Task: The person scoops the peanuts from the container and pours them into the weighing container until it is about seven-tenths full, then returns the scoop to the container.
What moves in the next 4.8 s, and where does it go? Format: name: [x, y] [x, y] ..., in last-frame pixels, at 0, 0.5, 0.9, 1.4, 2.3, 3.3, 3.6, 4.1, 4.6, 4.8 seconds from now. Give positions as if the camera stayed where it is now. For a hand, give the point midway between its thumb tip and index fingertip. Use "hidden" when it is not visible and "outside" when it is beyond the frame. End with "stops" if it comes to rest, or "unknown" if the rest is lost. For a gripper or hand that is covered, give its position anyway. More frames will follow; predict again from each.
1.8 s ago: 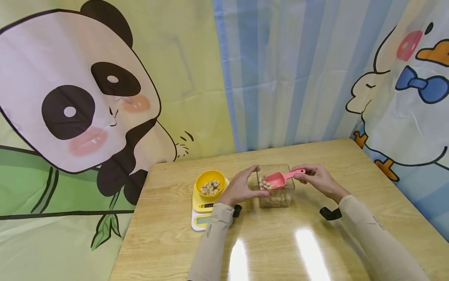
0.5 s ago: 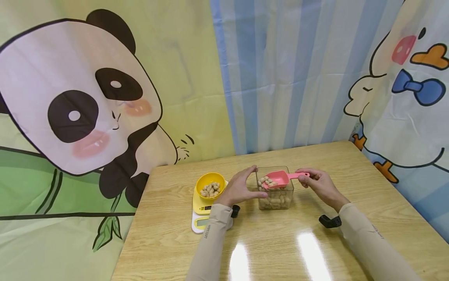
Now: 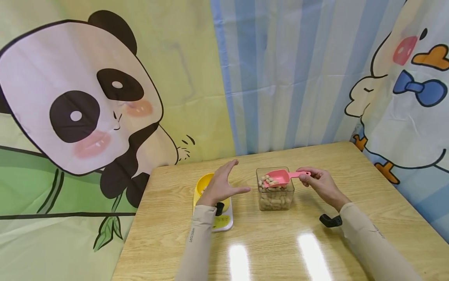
pink plastic scoop: [282, 176] [280, 173] [279, 170] [272, 163] [243, 159] [225, 171] [223, 176] [226, 174] [238, 169] [246, 166]
scoopful of peanuts: [269, 181] [267, 177] [265, 172] [257, 166] [229, 164] [213, 178] [214, 186] hidden hidden hidden
left hand: [242, 174] [213, 179] [206, 184] unknown
right hand: [299, 174] [296, 171] [295, 168] [288, 161] [258, 155] [236, 165] [230, 170] [233, 168] [251, 162] [261, 160]

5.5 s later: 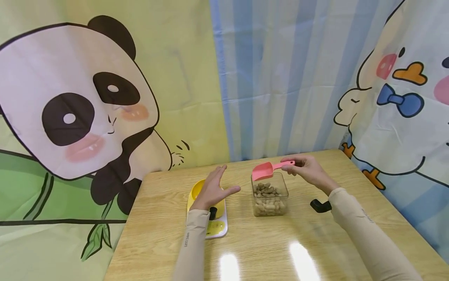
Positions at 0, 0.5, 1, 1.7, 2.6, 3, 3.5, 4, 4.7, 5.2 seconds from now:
pink plastic scoop: [266, 170] [277, 174] [279, 179] [278, 180] [275, 179] stops
left hand: [231, 176] [249, 181] [254, 184] [257, 187] stops
right hand: [282, 165] [289, 169] [281, 177] [278, 178] [276, 177] [275, 175] [280, 175] stops

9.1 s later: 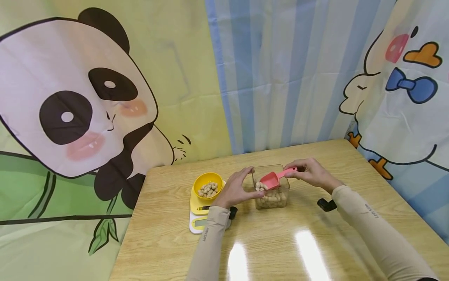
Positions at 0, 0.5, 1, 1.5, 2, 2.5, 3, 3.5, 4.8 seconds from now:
pink plastic scoop: [273, 179] [273, 179] [272, 180] [271, 181] [273, 179] [273, 174] [271, 169] [264, 165] [223, 171]
scoopful of peanuts: hidden [259, 184] [259, 185] [260, 188] [261, 184] [261, 180] [260, 174] [253, 169] [214, 179]
left hand: [258, 181] [258, 180] [258, 180] [257, 180] [257, 180] [249, 175] [221, 172] [205, 181] [204, 184]
right hand: [285, 174] [287, 174] [285, 174] [282, 177] [287, 174] [288, 170] [287, 166] [280, 161] [232, 165]

